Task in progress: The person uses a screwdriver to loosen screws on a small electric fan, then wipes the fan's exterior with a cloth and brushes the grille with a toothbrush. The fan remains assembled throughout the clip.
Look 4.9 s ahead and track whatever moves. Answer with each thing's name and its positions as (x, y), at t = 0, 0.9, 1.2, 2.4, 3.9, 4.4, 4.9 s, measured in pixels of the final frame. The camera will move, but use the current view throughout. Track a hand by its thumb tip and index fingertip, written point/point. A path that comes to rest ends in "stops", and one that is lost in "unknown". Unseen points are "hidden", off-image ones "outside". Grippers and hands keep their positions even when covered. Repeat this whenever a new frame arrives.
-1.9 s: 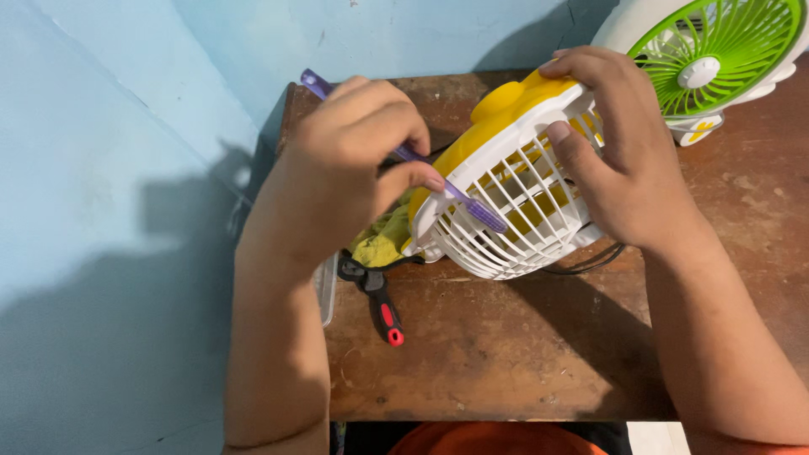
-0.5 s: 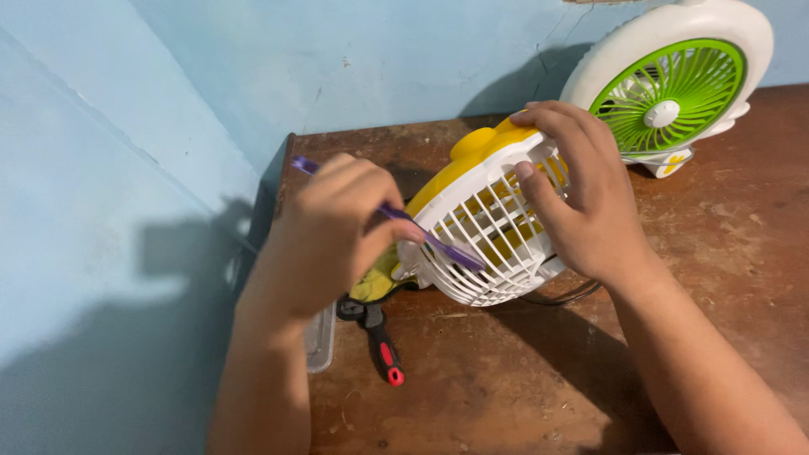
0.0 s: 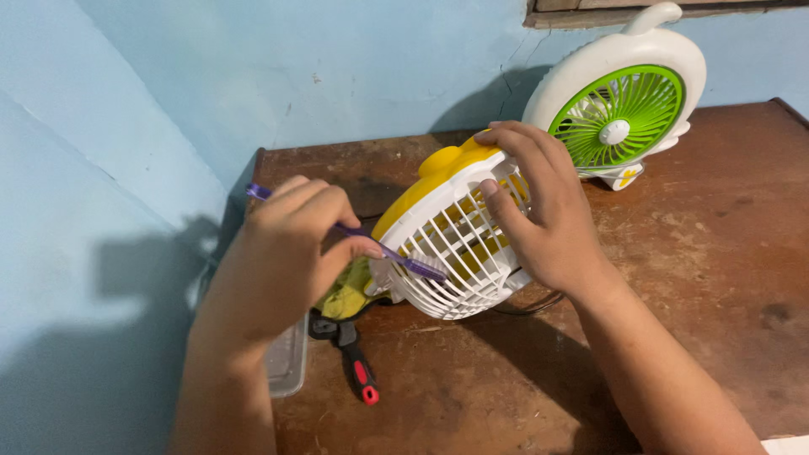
purple toothbrush: (358, 235) (376, 240) (382, 246) (342, 213) (394, 266) (402, 254) (417, 238)
left hand: (378, 256)/(349, 239) (397, 263)/(367, 241) (409, 257)/(381, 245) (385, 205)/(344, 204) (400, 271)/(387, 268) (413, 260)/(395, 261) (427, 244)/(402, 251)
right hand: (490, 186)/(491, 140) (492, 182)/(490, 133) (492, 179)/(492, 133) (518, 164)/(490, 129) (517, 163)/(491, 129) (512, 163)/(497, 127) (522, 159)/(505, 137)

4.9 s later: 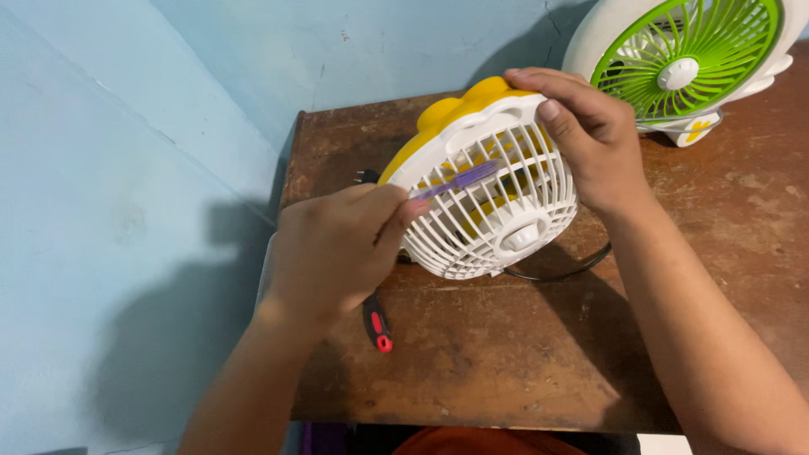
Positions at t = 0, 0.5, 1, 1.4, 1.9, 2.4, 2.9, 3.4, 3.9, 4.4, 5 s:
purple toothbrush: (413, 198) (434, 178) (400, 156) (390, 152) (360, 137) (389, 142) (382, 150) (375, 142) (367, 139) (382, 137) (383, 127)
yellow and white fan: (480, 183) (479, 180) (455, 174) (454, 174) (449, 173) stops
left hand: (423, 205)/(399, 212) (439, 190)/(407, 198) (399, 143)/(382, 161) (387, 141)/(366, 148) (401, 139)/(380, 125) (425, 144)/(412, 134) (417, 162)/(400, 148) (415, 162)/(395, 149) (417, 146)/(396, 137) (424, 140)/(402, 134) (447, 152)/(423, 140)
right hand: (537, 106)/(518, 82) (555, 119)/(529, 90) (533, 138)/(521, 98) (529, 138)/(519, 104) (524, 141)/(518, 105) (517, 143)/(514, 109) (520, 148)/(517, 110) (522, 147)/(518, 108) (521, 149)/(517, 110) (520, 154)/(527, 109) (519, 160)/(522, 122)

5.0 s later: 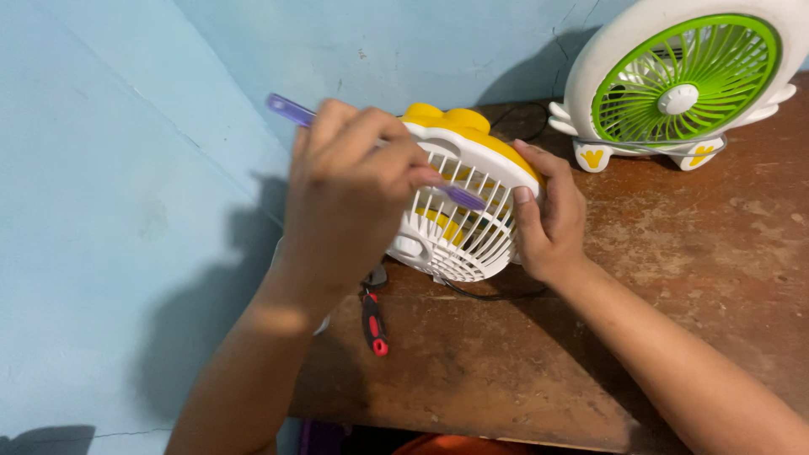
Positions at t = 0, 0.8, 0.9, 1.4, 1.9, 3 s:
purple toothbrush: (383, 154) (406, 163) (427, 181) (425, 178) (400, 162) (404, 178)
left hand: (445, 181)/(422, 168) (465, 196)/(444, 181) (487, 202)/(465, 192) (490, 199)/(470, 192) (468, 186)/(442, 177) (442, 186)/(422, 179)

